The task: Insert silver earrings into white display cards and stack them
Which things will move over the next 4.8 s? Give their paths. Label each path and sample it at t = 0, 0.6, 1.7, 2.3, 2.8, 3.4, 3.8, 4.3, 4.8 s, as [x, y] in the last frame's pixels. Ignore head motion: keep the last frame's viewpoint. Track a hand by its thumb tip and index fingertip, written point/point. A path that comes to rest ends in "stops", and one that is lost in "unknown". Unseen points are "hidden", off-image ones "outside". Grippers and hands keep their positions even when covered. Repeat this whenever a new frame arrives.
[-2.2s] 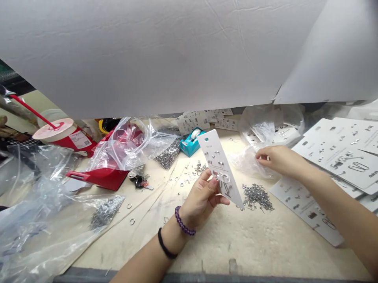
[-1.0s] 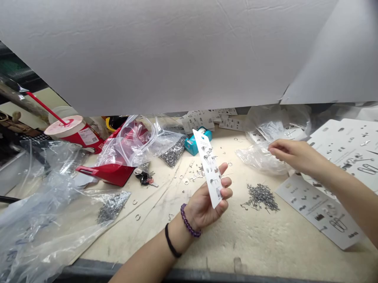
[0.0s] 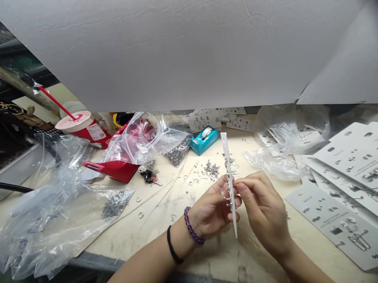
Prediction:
white display card with silver earrings: [230, 185] [229, 184] [233, 184] [253, 191] [252, 172] [243, 195] [237, 199] [231, 215] [237, 218]
left hand: [235, 190]/[233, 183] [236, 193]/[232, 182] [233, 194]/[235, 181] [241, 195]/[240, 187] [228, 178]/[230, 174] [228, 174]/[238, 179] [228, 176]/[230, 184] [232, 194]/[231, 201] [236, 201]/[234, 202]
right hand: [240, 185]/[234, 189] [241, 186]/[233, 187] [239, 190]/[237, 193] [241, 194]/[238, 200] [261, 185]/[256, 192] [256, 192]/[250, 193] [249, 198]/[246, 202] [244, 200]/[240, 201] [241, 202]/[239, 203]

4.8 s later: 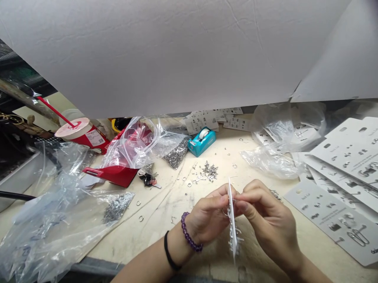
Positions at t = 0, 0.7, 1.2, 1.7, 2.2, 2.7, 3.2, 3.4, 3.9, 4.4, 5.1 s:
white display card with silver earrings: [233, 219] [237, 220] [242, 220] [235, 216] [241, 218] [230, 188] [244, 186] [247, 190] [257, 211] [251, 175] [256, 182]
left hand: [231, 202]/[230, 203] [233, 200]/[232, 201] [233, 197]/[234, 200] [231, 194]/[230, 201] [234, 197]/[236, 201] [219, 172]/[223, 176] [222, 178]/[218, 181] [222, 179]/[214, 183] [237, 194]/[233, 186] [227, 179]/[229, 185] [238, 193]/[232, 201]
right hand: [237, 202]/[234, 203] [239, 202]/[237, 204] [241, 200]/[237, 201] [240, 197]/[236, 200] [242, 198]/[237, 200] [245, 193]/[234, 177] [255, 180]/[244, 174] [254, 177]/[243, 176] [239, 191]/[242, 198] [270, 153]/[259, 143] [266, 159]/[257, 151]

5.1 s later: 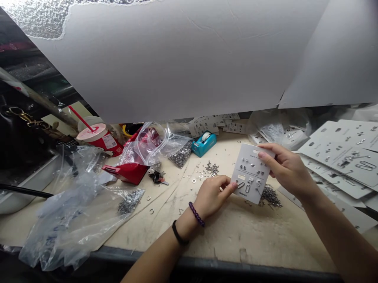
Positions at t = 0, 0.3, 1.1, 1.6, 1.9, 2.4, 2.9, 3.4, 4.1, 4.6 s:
white display card with silver earrings: [252, 173] [252, 172] [251, 173] [251, 173] [251, 174] [246, 175] [227, 158] [228, 159] [232, 160] [231, 160]
left hand: [237, 184]/[233, 192] [233, 183]/[232, 192] [231, 179]/[231, 191] [227, 182]/[228, 190] [240, 188]/[227, 192] [244, 194]/[231, 192] [234, 176]/[229, 169] [233, 176]/[230, 169] [235, 177]/[230, 175] [232, 175]/[229, 172]
right hand: [258, 153]/[252, 148] [259, 153]/[252, 148] [261, 156]/[253, 150] [261, 157]/[254, 150] [261, 157]/[254, 150] [258, 159]/[253, 149] [248, 171]/[240, 167] [245, 174]/[241, 182] [242, 180]/[248, 193] [244, 173]/[241, 176]

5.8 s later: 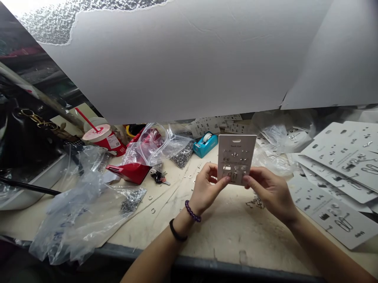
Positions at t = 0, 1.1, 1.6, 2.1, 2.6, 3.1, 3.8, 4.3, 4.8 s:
white display card with silver earrings: [236, 160] [249, 188] hidden hidden hidden hidden hidden hidden hidden
white display card with silver earrings: [237, 128] [237, 128] [237, 128] [237, 128] [235, 123] [235, 159] [217, 158] stops
left hand: [231, 178]/[222, 173] [223, 177]/[226, 175] [229, 181]/[233, 174] [222, 176]/[227, 174] [223, 180]/[231, 178] [226, 173]/[224, 160] [214, 161]/[216, 159] [211, 163]/[215, 161] [210, 163]/[214, 160]
right hand: [245, 178]/[241, 174] [253, 181]/[250, 179] unknown

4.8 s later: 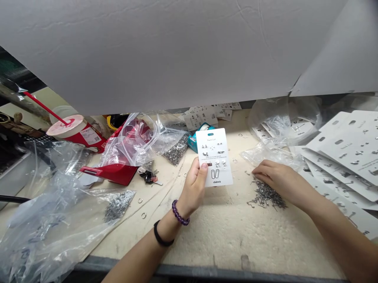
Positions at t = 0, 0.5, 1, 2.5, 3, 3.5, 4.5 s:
white display card with silver earrings: [214, 157] [221, 160] [235, 165] [198, 160] [209, 178] [215, 181] [204, 147]
left hand: [208, 161]/[212, 157] [223, 173]/[220, 162] [240, 192]/[239, 172] [208, 173]/[205, 162] [218, 181]/[214, 170] [220, 183]/[217, 174] [206, 164]/[207, 161]
right hand: [256, 173]/[253, 177] [255, 171]/[257, 182] [236, 182]/[234, 187] [225, 167]/[225, 170] [221, 179]/[218, 184] [223, 183]/[218, 184] [266, 227]/[271, 235]

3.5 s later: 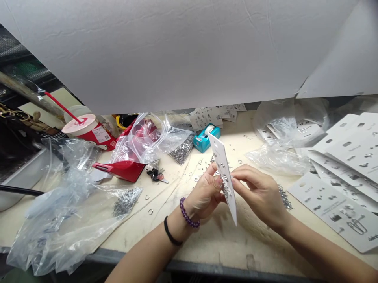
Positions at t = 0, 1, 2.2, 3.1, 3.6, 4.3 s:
white display card with silver earrings: [224, 177] [210, 144] [223, 152] [225, 159] [216, 161] [201, 156]
left hand: [227, 180]/[224, 172] [214, 162]/[214, 159] [224, 167]/[219, 164] [233, 176]/[217, 164] [231, 173]/[216, 158] [205, 161]/[206, 157]
right hand: [229, 181]/[225, 182] [272, 227]/[277, 235] [241, 164]/[238, 166] [238, 171]/[235, 171] [231, 174]/[230, 175] [218, 140]/[218, 144]

